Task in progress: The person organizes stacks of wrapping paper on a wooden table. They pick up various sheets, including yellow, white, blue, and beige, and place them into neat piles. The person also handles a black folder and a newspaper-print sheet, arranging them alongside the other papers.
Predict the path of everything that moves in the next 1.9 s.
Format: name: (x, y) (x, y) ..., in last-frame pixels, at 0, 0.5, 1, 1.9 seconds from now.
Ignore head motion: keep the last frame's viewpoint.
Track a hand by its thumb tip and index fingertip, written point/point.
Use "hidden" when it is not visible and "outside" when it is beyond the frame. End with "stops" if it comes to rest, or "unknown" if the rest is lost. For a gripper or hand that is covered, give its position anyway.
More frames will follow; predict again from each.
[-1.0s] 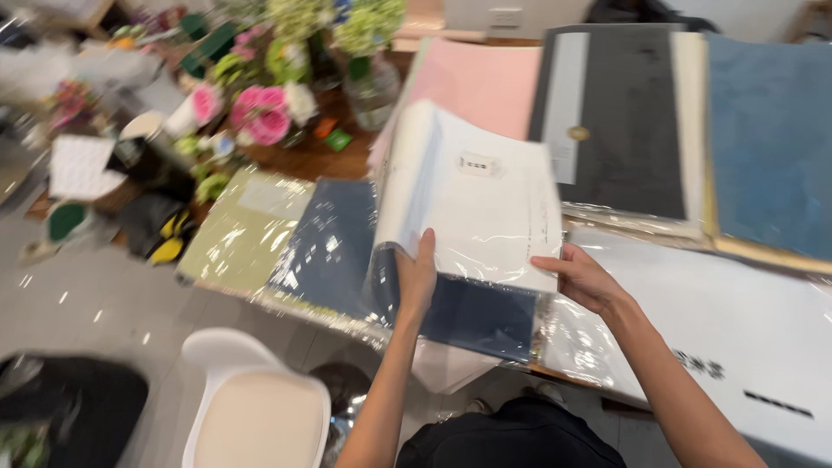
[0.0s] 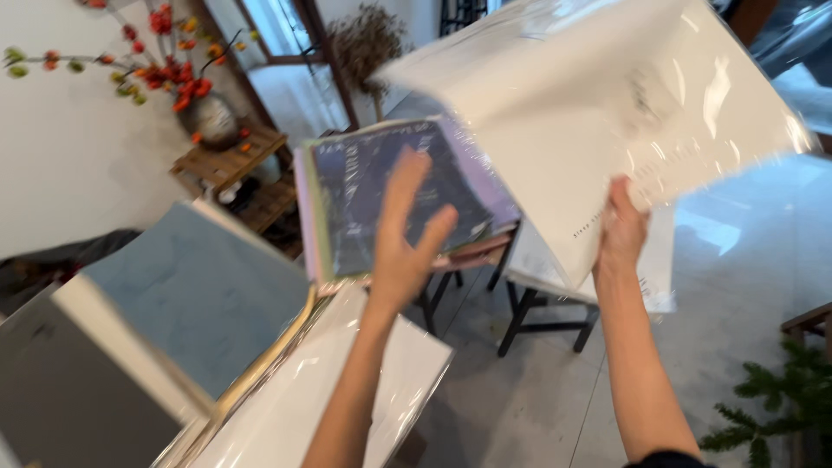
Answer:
white 'Happy day' wrapping paper pack: (598, 117) (605, 221) (600, 228) hidden
left hand: (452, 223)/(424, 168) (466, 324)/(470, 313) (373, 391)/(380, 383) outside
right hand: (612, 182)/(620, 177) (603, 285)/(633, 301) (583, 278)/(587, 288) outside

